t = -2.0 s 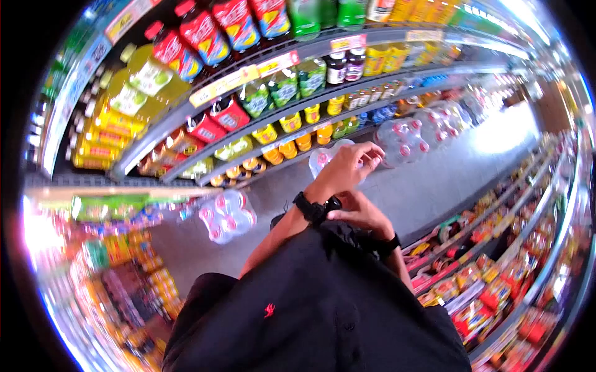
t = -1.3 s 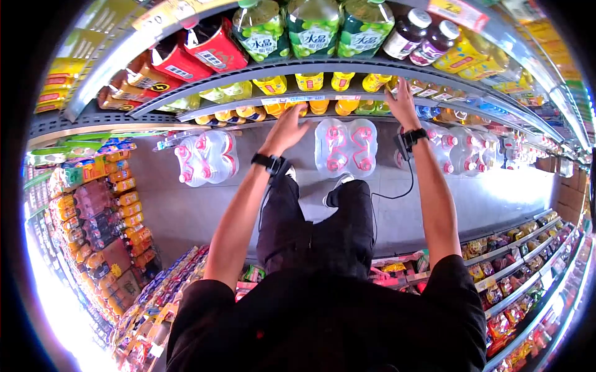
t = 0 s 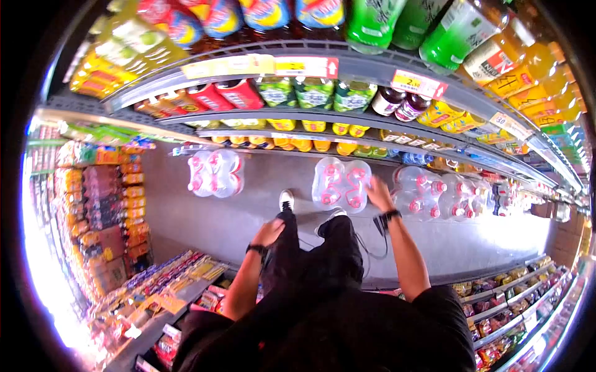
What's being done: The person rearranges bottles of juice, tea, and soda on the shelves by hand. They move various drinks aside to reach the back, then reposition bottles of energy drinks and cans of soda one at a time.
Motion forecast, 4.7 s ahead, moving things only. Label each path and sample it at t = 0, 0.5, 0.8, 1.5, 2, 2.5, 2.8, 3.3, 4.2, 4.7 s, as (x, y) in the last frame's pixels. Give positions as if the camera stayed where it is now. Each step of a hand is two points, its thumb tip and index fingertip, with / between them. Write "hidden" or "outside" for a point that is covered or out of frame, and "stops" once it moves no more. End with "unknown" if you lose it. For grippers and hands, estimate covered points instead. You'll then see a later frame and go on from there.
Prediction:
amber energy drink bottle with white cap: (160, 105) (160, 105) (160, 105) (160, 105) (160, 105) (160, 105) (160, 105) (160, 105) (162, 111) (147, 117)
left hand: (284, 225)/(280, 224) (278, 236)/(273, 226) (409, 129)/(401, 89) (394, 84)/(395, 79) (401, 101)/(403, 86) (211, 200)/(211, 193) (157, 163)/(156, 159) (96, 129)/(95, 120) (159, 98)/(159, 93) (150, 129)/(138, 113)
right hand: (364, 185)/(368, 178) (415, 159)/(418, 153) (427, 105)/(438, 92) (425, 89)/(423, 81) (419, 97)/(420, 86) (329, 176)/(327, 166) (206, 123)/(199, 115) (114, 101)/(105, 94) (147, 105)/(150, 92) (142, 122)/(137, 110)

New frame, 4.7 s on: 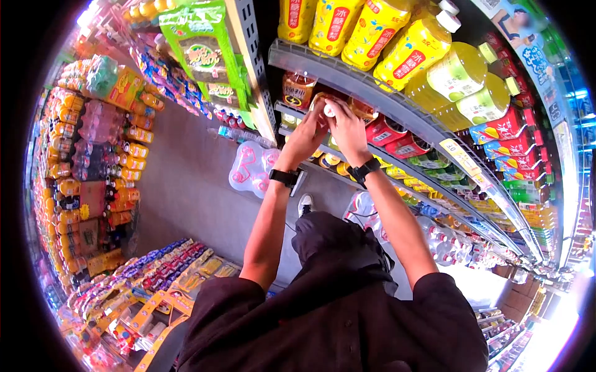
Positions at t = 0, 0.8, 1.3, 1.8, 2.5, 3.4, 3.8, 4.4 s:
amber energy drink bottle with white cap: (324, 110) (329, 192) (334, 179) (320, 115) (324, 100) stops
yellow pear drink bottle with white cap: (295, 17) (295, 17) (295, 17) (295, 17) (295, 17) (295, 17) (295, 17) outside
left hand: (325, 127)/(323, 99) (317, 220)/(336, 187) (327, 206)/(334, 170) (327, 134)/(306, 106) (322, 117)/(310, 106) (321, 94)/(318, 77) (309, 33)/(284, 3) (307, 24)/(284, 1)
right hand: (325, 114)/(328, 98) (315, 150)/(303, 133) (329, 160)/(329, 151) (317, 123)/(318, 107) (323, 94)/(332, 90) (345, 151)/(350, 127) (427, 72)/(430, 52) outside

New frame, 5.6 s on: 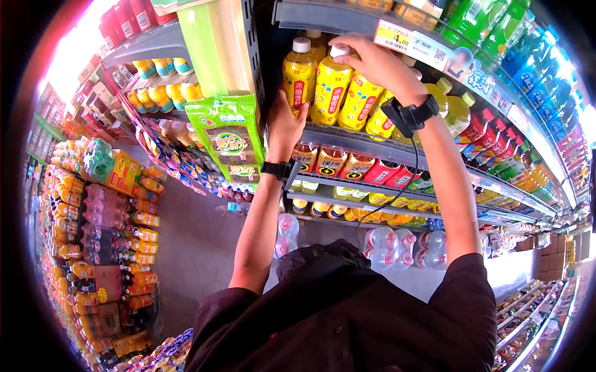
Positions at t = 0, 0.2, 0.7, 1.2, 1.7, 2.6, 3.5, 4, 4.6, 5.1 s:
yellow pear drink bottle with white cap: (382, 121) (382, 121) (382, 121) (382, 121) (382, 121) (400, 114) (398, 106) (406, 95) stops
left hand: (306, 104)/(286, 87) (306, 104)/(286, 87) (304, 104)/(288, 88) (301, 104)/(289, 91) (301, 104)/(288, 89) (304, 102)/(288, 82) (300, 105)/(284, 83) (437, 116)/(451, 107) (446, 93)/(440, 82) (461, 98)/(462, 81)
right hand: (339, 57)/(333, 42) (337, 57)/(336, 43) (333, 54)/(336, 41) (358, 56)/(369, 47) (361, 63)/(368, 52) (377, 54)/(387, 43) (407, 77)/(409, 65) (472, 110)/(473, 96) (464, 104)/(466, 93) (505, 146)/(503, 139)

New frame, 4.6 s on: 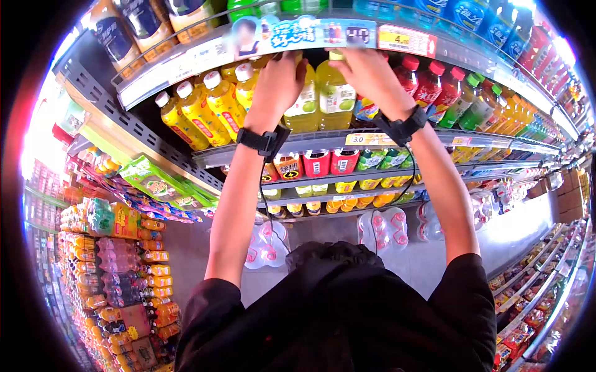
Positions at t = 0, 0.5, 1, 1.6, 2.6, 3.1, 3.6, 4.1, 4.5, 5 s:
blue drink bottle: (469, 5) (469, 5) (469, 5) (469, 5) (469, 5) (469, 5) (469, 5) (469, 5) outside outside
left hand: (306, 63)/(298, 55) (317, 59)/(307, 41) (388, 65)/(381, 55) (354, 75)/(362, 64) outside outside outside outside outside outside
right hand: (332, 63)/(330, 49) (409, 88)/(400, 79) (447, 84)/(447, 73) (451, 92)/(445, 82) outside outside (496, 10)/(499, 4) (501, 14)/(511, 12) outside (460, 1)/outside

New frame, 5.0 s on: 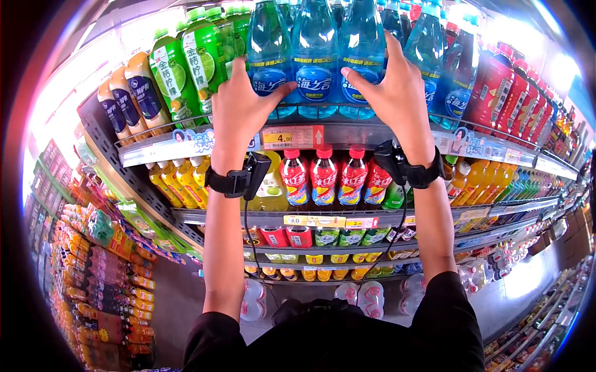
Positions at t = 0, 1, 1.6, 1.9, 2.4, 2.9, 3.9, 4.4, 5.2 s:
blue drink bottle: (270, 58) (302, 51) (302, 51) (276, 54) (276, 55) (271, 55) (269, 70) stops
blue drink bottle: (362, 58) (352, 70) stops
blue drink bottle: (426, 58) (417, 71) (401, 93) stops
blue drink bottle: (458, 76) (458, 76) (458, 76) (456, 79) (450, 80) (439, 74) (430, 99) stops
left hand: (295, 84)/(247, 62) (437, 30)/outside (270, 42)/(228, 14) (274, 77)/(244, 51) (282, 90)/(261, 55) (279, 89)/(255, 58) (346, 185)/(352, 175) (415, 166)/(413, 146) (410, 157)/(411, 142)
right hand: (346, 71)/(385, 33) (404, 89)/(439, 70) (454, 90)/(470, 81) (453, 97)/(470, 76) (450, 105)/(458, 82) (439, 103)/(447, 78) (464, 154)/(466, 150) (431, 163)/(432, 148) (434, 154)/(428, 143)

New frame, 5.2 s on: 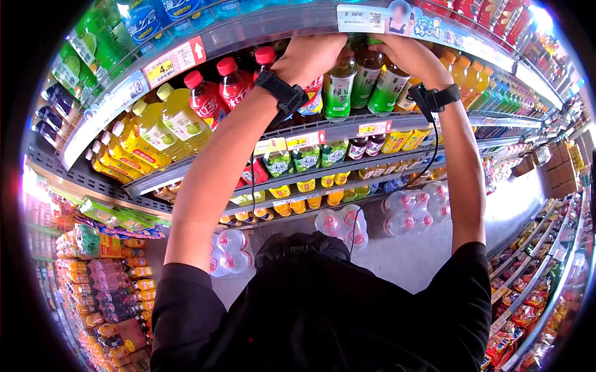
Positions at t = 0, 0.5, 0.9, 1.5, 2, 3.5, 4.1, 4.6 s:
left hand: (343, 52)/(342, 34) (353, 54)/(348, 34) (353, 54)/(346, 36) (352, 62)/(348, 42) (428, 114)/(426, 97) (451, 65)/(445, 51) (448, 63)/(443, 50) (443, 61)/(439, 49)
right hand: (375, 44)/(365, 33) (374, 46)/(373, 32) (392, 95)/(399, 71) (392, 223)/(397, 202) (466, 127)/(471, 110) (485, 73)/(482, 61) (476, 69)/(470, 57) (475, 68)/(473, 56)

